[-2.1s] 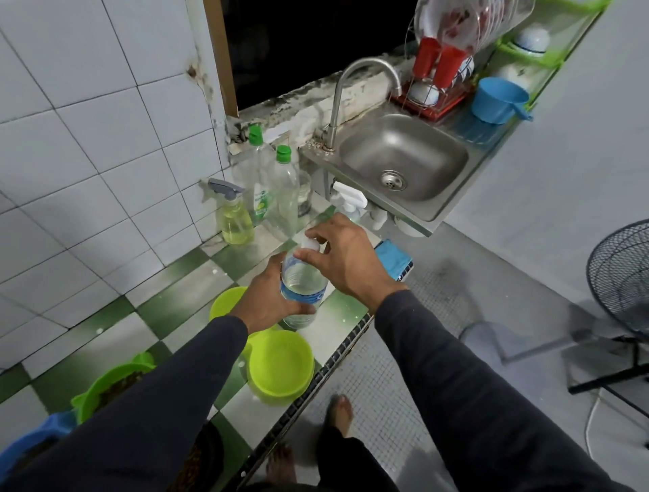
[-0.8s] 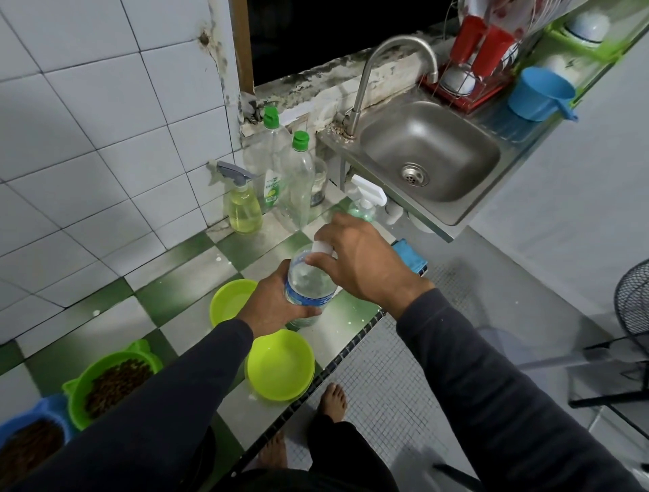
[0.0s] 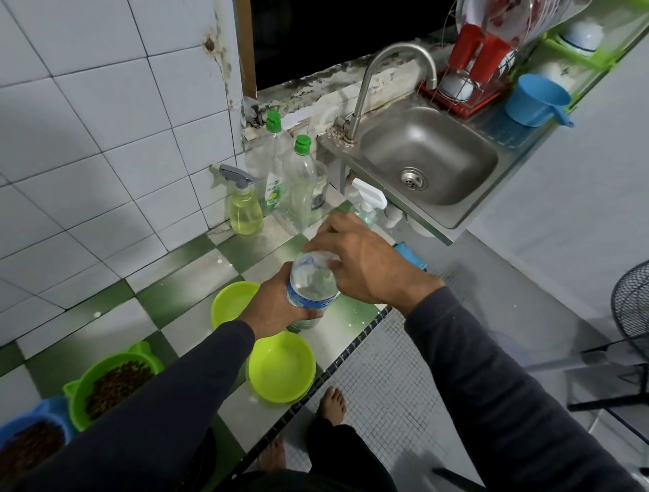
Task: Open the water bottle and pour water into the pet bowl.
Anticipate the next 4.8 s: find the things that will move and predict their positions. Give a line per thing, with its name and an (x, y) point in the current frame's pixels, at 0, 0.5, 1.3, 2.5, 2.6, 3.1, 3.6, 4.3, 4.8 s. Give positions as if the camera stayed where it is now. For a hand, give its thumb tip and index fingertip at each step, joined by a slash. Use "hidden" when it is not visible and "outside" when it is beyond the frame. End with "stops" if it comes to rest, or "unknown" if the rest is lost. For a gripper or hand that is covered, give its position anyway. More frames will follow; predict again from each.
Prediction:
clear water bottle with blue label: (310, 290) (311, 290) (311, 289) (316, 292) (316, 292) (316, 291) (312, 288) (313, 289) (340, 337)
white bottle cap: (323, 255) (325, 251) (326, 250) (331, 346) stops
left hand: (323, 316)/(309, 270) (322, 316)/(309, 270) (324, 317)/(308, 268) (324, 288)/(318, 243) (325, 288)/(318, 243) (324, 287)/(317, 241) (320, 281)/(314, 237) (311, 278)/(301, 238) (334, 333)/(325, 284)
right hand: (328, 269)/(305, 247) (306, 259)/(320, 238) (321, 257)/(311, 238) (323, 355)/(329, 338) (323, 356)/(330, 338) (312, 333)/(327, 304) (312, 319)/(311, 289) (312, 330)/(323, 292) (335, 381)/(351, 338)

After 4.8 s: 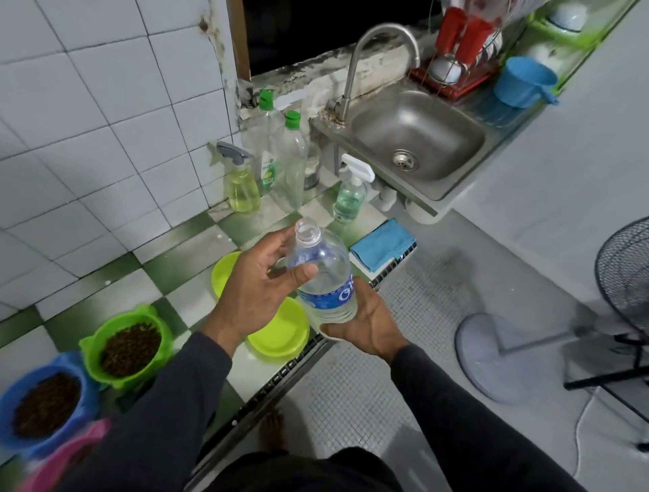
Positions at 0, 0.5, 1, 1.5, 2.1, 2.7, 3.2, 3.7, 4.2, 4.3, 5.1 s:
clear water bottle with blue label: (324, 283) (366, 362) (372, 398) (350, 387) (341, 379) (337, 380) (338, 379) stops
left hand: (314, 267)/(307, 228) (364, 354)/(341, 312) (358, 382)/(338, 355) (318, 367)/(310, 354) (304, 356)/(302, 344) (296, 352)/(298, 345) (295, 350)/(300, 345) (288, 351)/(298, 349) stops
right hand: (323, 329)/(337, 293) (366, 402)/(370, 354) (380, 436)/(381, 394) (363, 431)/(367, 389) (357, 423)/(362, 386) (357, 426)/(362, 390) (361, 426)/(363, 389) (360, 430)/(366, 393) stops

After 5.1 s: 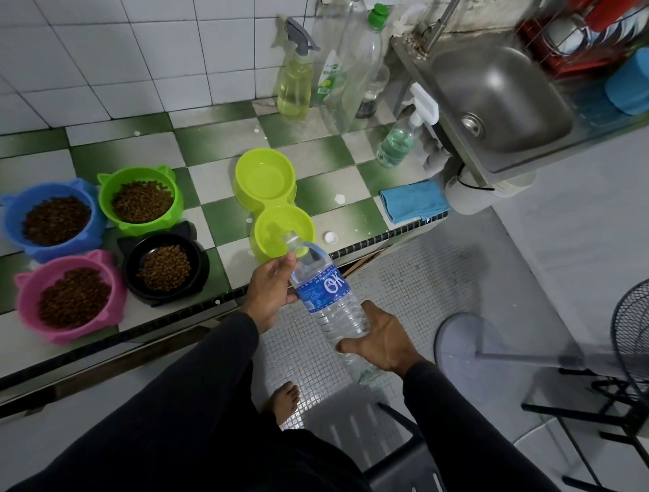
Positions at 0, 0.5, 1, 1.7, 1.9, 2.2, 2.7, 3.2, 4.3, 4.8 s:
clear water bottle with blue label: (331, 301) (333, 301) (331, 302) (327, 292) (327, 284) (321, 260) (313, 235) stops
left hand: (292, 252)/(302, 256) (294, 251)/(304, 255) (293, 252)/(302, 256) (293, 245)/(301, 250) (293, 236)/(299, 240) (286, 212)/(293, 218) (274, 185)/(283, 192) (274, 184)/(285, 194) stops
right hand: (335, 346)/(352, 321) (338, 345)/(353, 319) (337, 345)/(352, 320) (333, 340)/(346, 315) (329, 330)/(343, 305) (324, 304)/(335, 278) (322, 281)/(331, 256) (325, 276)/(331, 252) stops

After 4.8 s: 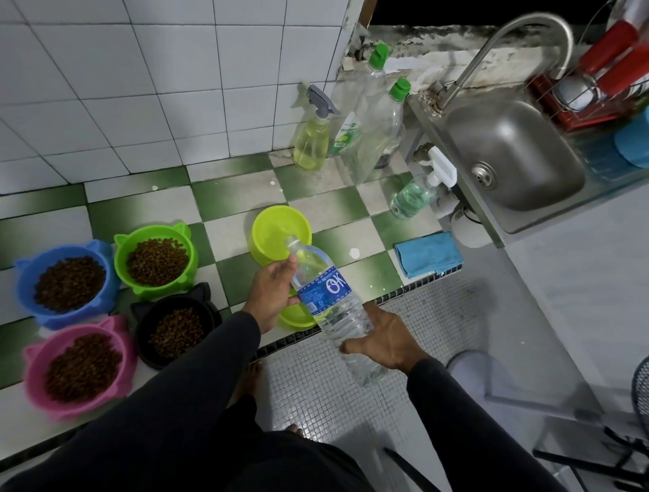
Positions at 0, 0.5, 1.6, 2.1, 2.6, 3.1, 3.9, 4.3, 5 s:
clear water bottle with blue label: (333, 305) (332, 306) (335, 282) (354, 242) (361, 217) (362, 222) (368, 215) (370, 214) (362, 218)
white bottle cap: (345, 295) (345, 295) (345, 295) (345, 295) (345, 295) (345, 295) (347, 292) (352, 287) (403, 172)
left hand: (293, 253)/(302, 262) (293, 254)/(302, 261) (306, 229)/(310, 233) (338, 188)/(335, 174) (369, 191)/(359, 156) (373, 215)/(369, 176) (372, 215)/(371, 176) (374, 215)/(373, 175) (359, 242)/(357, 198)
right hand: (339, 348)/(349, 322) (340, 347)/(350, 322) (337, 332)/(352, 304) (342, 288)/(364, 262) (340, 258)/(364, 223) (352, 256)/(362, 227) (337, 299)/(346, 284) (347, 294)/(350, 283) (397, 179)/(408, 171)

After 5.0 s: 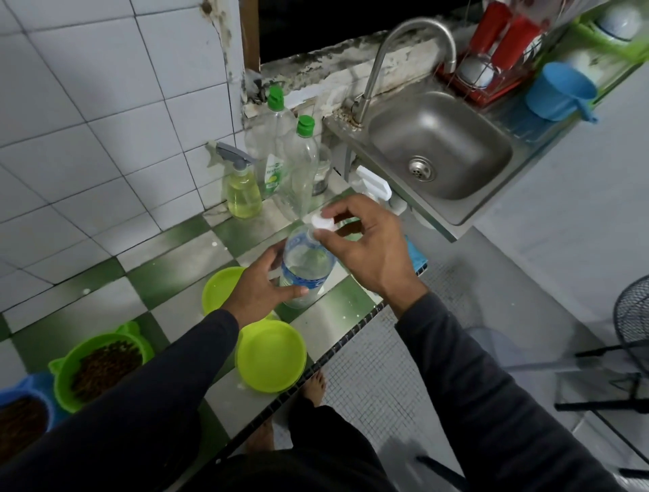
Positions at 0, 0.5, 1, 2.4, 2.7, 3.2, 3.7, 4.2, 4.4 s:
right hand: (319, 229)/(328, 218) (323, 234)/(309, 212) (307, 242)/(324, 224) (308, 241)/(307, 212) (313, 239)/(317, 220) (307, 237)/(317, 221) (307, 238)/(310, 218) (304, 238)/(308, 218) (303, 238)/(312, 224)

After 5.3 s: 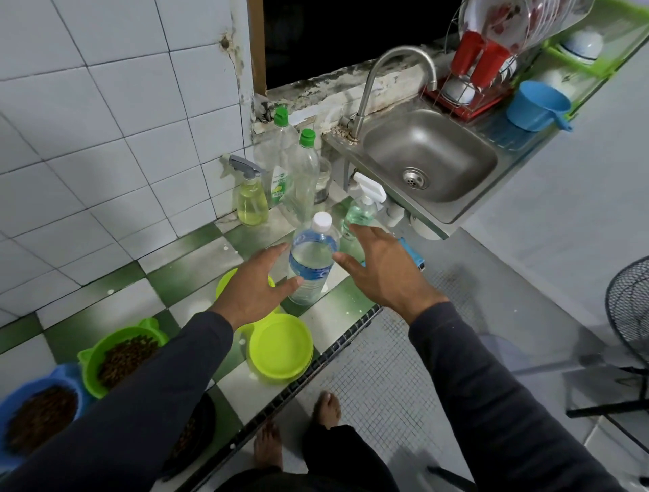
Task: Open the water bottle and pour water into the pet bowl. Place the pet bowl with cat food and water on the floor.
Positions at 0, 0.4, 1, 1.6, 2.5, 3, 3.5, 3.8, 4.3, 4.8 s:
black cat-ear bowl of kibble: (191, 434) (191, 434) (191, 434) (191, 434) (163, 434) (163, 431) (146, 455) (131, 450) (7, 448) outside
left hand: (299, 279)/(286, 243) (291, 333)/(264, 297) outside/(196, 459) outside outside outside outside outside outside outside
right hand: (335, 252)/(352, 224) (338, 319)/(349, 275) (301, 444)/(295, 394) outside/(176, 457) (187, 442)/(208, 402) (194, 429)/(210, 407) (175, 452)/(178, 414) (165, 449)/(175, 407) (63, 438)/(75, 387) outside

